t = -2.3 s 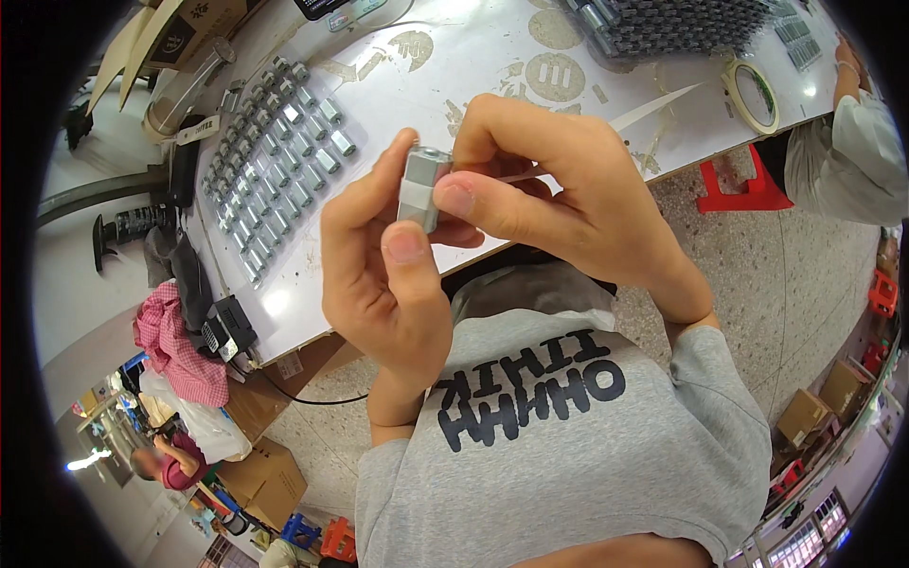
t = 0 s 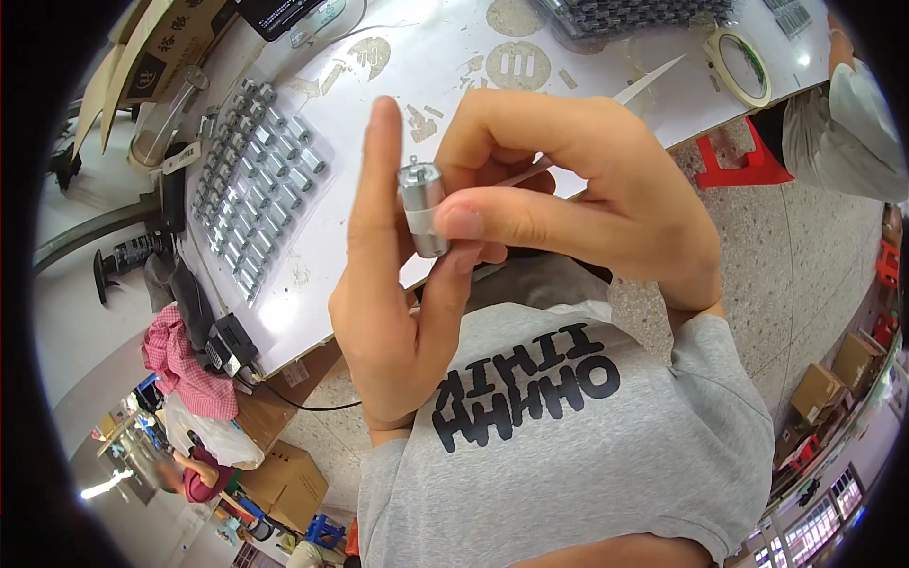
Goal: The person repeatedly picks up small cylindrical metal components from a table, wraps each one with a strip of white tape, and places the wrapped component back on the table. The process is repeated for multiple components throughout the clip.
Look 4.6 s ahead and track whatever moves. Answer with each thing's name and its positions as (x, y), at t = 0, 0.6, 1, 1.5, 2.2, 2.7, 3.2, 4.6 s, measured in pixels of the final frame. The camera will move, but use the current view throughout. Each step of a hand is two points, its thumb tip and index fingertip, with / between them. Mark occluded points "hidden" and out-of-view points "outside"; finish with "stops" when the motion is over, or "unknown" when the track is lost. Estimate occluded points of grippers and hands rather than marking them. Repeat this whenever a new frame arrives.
small silver metal motor: (423, 209) (441, 219) (461, 198) (457, 173) (440, 188) (476, 187) (519, 151) (663, 317)
roll of white tape: (739, 67) (739, 67) (739, 67) (739, 67) (739, 67) (739, 67) (739, 67) (763, 77)
left hand: (461, 228)/(407, 152) (490, 250)/(403, 140) (497, 222)/(427, 105) (497, 198)/(437, 119) (493, 212)/(414, 137) (513, 230)/(432, 119) (552, 184)/(492, 104) (664, 342)/(722, 271)
right hand: (456, 223)/(480, 204) (507, 204)/(508, 196) (504, 204)/(528, 184) (517, 168)/(512, 162) (529, 166)/(528, 155) (533, 187)/(548, 187) (523, 165)/(546, 152) (722, 343)/(737, 333)

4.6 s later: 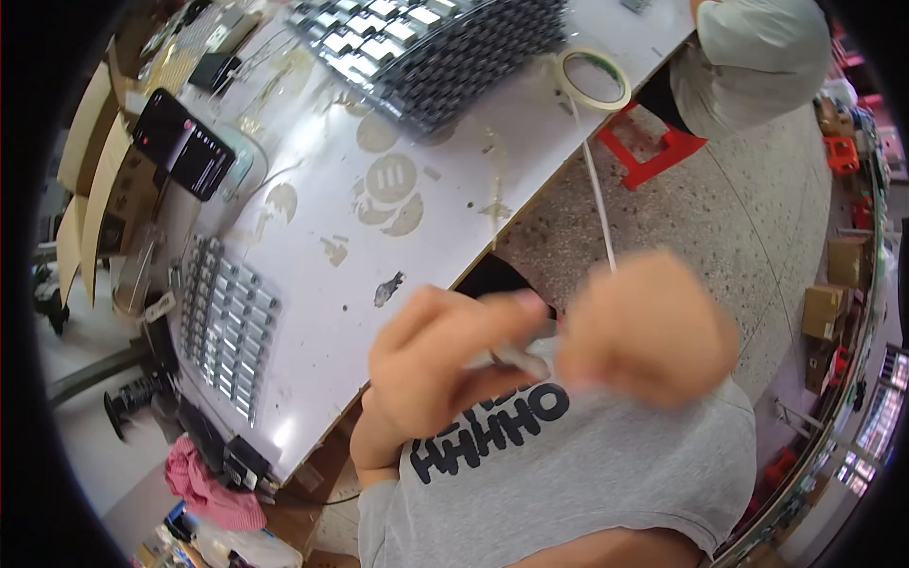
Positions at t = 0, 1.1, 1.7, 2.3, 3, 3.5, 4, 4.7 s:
small silver metal motor: (508, 355) (372, 382) (356, 331) (349, 337) (350, 315) (365, 310) (212, 338) (214, 324)
roll of white tape: (592, 80) (570, 118) stops
left hand: (536, 369)/(532, 305) (433, 423)/(348, 335) (372, 347)/(332, 267) (407, 345)/(314, 293) (370, 331)/(347, 298) (348, 314)/(377, 298) (219, 343)/(207, 339) (222, 333)/(215, 326)
right hand: (563, 358)/(575, 345) (421, 375)/(429, 357) (376, 348)/(387, 321) (397, 315)/(398, 314) (380, 317)/(366, 315) (399, 356)/(390, 371) (372, 258)/(376, 261) (383, 297)/(355, 291)

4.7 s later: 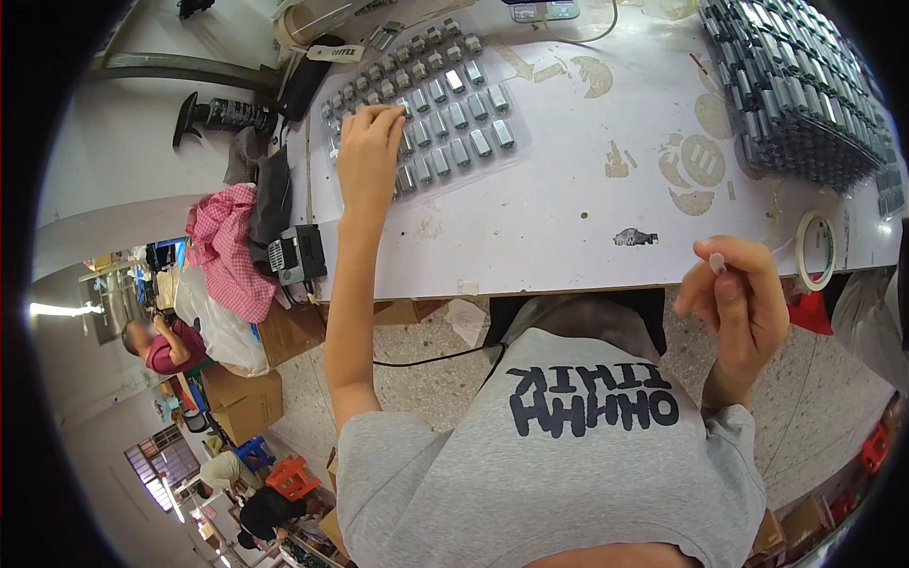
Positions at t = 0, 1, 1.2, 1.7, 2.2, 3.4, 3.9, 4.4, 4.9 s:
small silver metal motor: hidden (514, 135) (627, 207) (670, 268) (687, 282) (689, 221) (675, 241) (706, 264) (703, 242)
torn strip of white tape: hidden hidden hidden hidden hidden (714, 268) (692, 260) (703, 274) (698, 255)
left hand: (404, 122)/(401, 110) (505, 148)/(503, 127) (619, 225)/(616, 164) (650, 302)/(667, 213) (657, 308)/(683, 228) (677, 242)/(681, 157) (676, 270)/(682, 199) (700, 297)/(704, 186) (711, 273)/(699, 162)
right hand: (721, 275)/(703, 246) (725, 271)/(715, 250) (687, 279)/(673, 270) (695, 314)/(703, 304) (702, 314)/(712, 308) (692, 281)/(704, 252) (728, 280)/(721, 266) (718, 284)/(724, 273) (726, 273)/(722, 256)

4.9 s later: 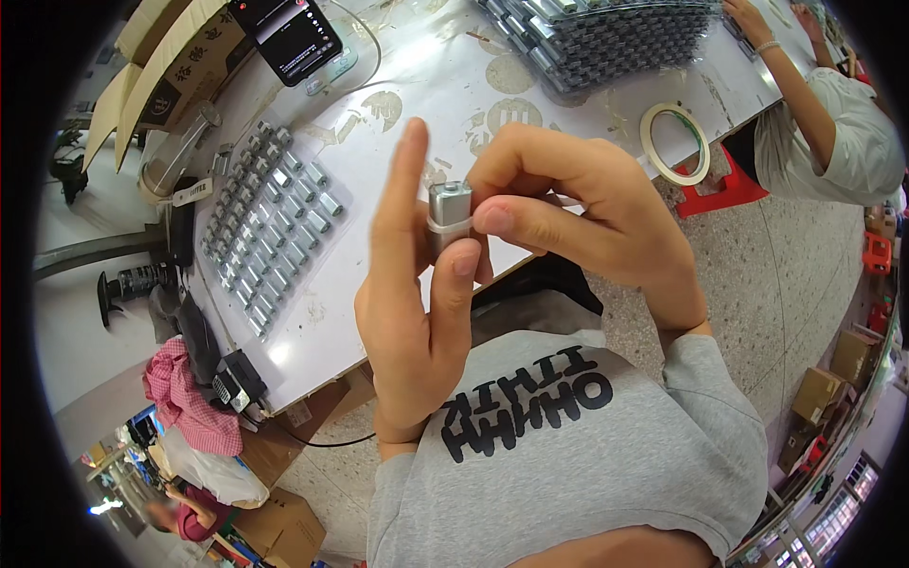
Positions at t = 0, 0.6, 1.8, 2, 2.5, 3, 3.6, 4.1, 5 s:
small silver metal motor: (450, 214) (439, 191) hidden hidden hidden (433, 206) hidden hidden (340, 395)
roll of white tape: (675, 143) (675, 143) (675, 143) (675, 143) (663, 159) (663, 156) (654, 166) (648, 173) hidden
torn strip of white tape: (453, 229) (456, 210) (464, 192) (460, 219) (452, 232) (503, 231) (450, 344) (429, 390) (338, 374)
left hand: (474, 237)/(417, 146) (462, 215)/(432, 153) (434, 205)/(424, 211) (500, 269)/(441, 174) (426, 248)/(419, 231) (509, 250)/(517, 206) (565, 302)/(559, 317) (391, 350)/(398, 356) (352, 386)/(331, 379)
right hand: (489, 228)/(489, 212) (496, 225)/(492, 210) (540, 214)/(524, 173) (534, 229)/(528, 187) (553, 231)/(551, 218) (556, 235)/(558, 218) (618, 173)/(614, 166) (658, 179)/(634, 178) (605, 251)/(593, 244)

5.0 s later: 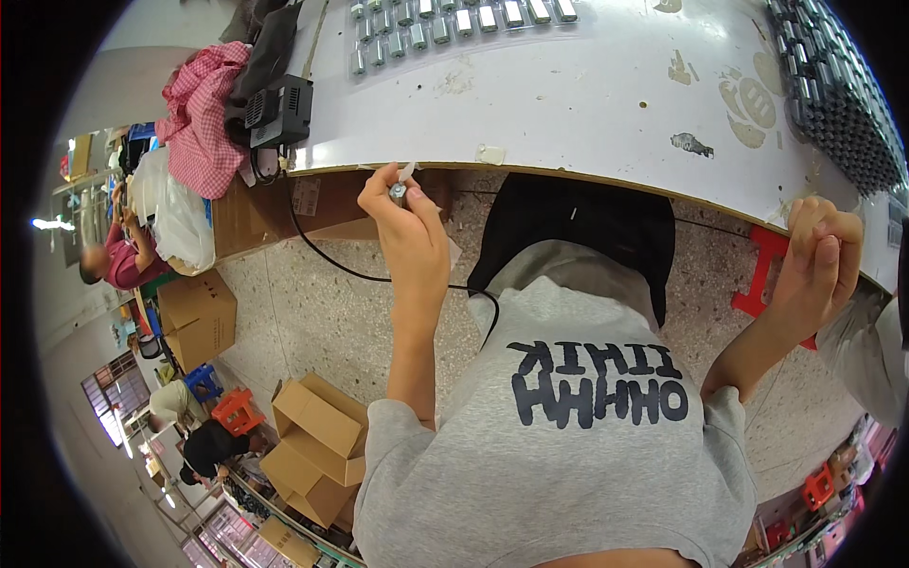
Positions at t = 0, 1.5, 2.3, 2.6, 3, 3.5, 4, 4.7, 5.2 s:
small silver metal motor: (398, 192) hidden hidden hidden hidden (730, 368) (757, 151) (748, 208) (755, 213)
roll of white tape: hidden (851, 240) hidden hidden hidden hidden (748, 210) hidden hidden
torn strip of white tape: (408, 172) (419, 191) stops
left hand: (422, 191)/(403, 166) (774, 244)/(791, 211) (763, 202)/(763, 192) (754, 266)/(778, 246) (746, 258)/(768, 247) (746, 395)/(765, 406) (761, 188)/(777, 126) (756, 291)/(763, 159) (746, 269)/(768, 172)
right hand: (831, 242)/(815, 231) (802, 233)/(794, 215) (795, 220)/(764, 192) (799, 265)/(761, 221) (804, 285)/(758, 255) (709, 395)/(688, 400) (796, 286)/(798, 276) (779, 241)/(786, 239) (760, 237)/(778, 241)

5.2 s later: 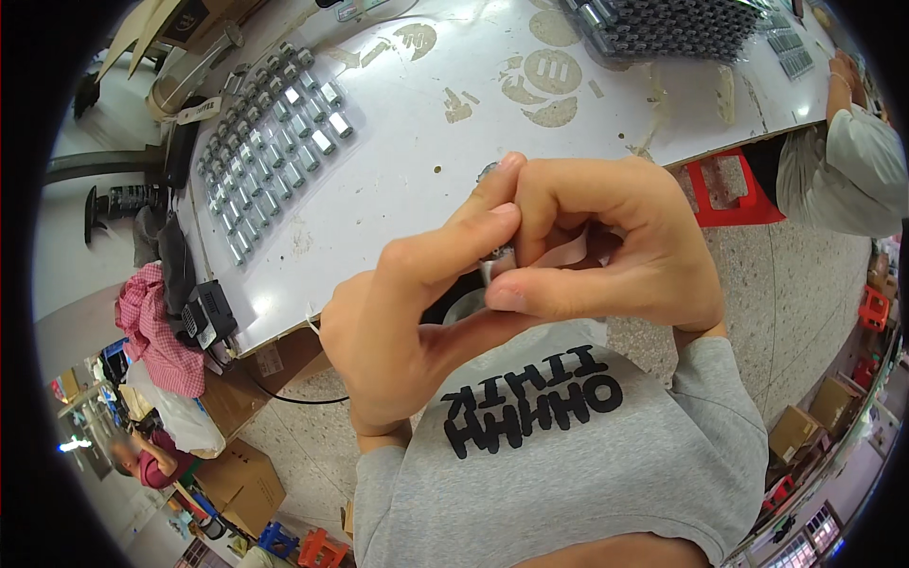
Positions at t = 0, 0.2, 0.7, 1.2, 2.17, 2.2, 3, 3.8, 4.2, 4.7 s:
small silver metal motor: (498, 264) (494, 244) (476, 257) (488, 214) (458, 226) (458, 225) (482, 194) (482, 173) (475, 186) (493, 233)
left hand: (543, 301)/(485, 219) (540, 280)/(486, 197) (544, 317)/(468, 204) (463, 277)/(477, 113) (504, 275)/(424, 174) (502, 277)/(419, 175) (495, 240)/(441, 137) (507, 194)/(464, 122) (478, 226)/(469, 127) (528, 269)/(475, 177)
right hand: (507, 290)/(541, 270) (501, 263)/(532, 249) (521, 259)/(530, 249) (504, 247)/(496, 221) (552, 215)/(563, 220) (552, 214)/(564, 218) (533, 196)/(548, 188) (499, 199)/(506, 177) (508, 199)/(519, 198) (558, 235)/(571, 239)

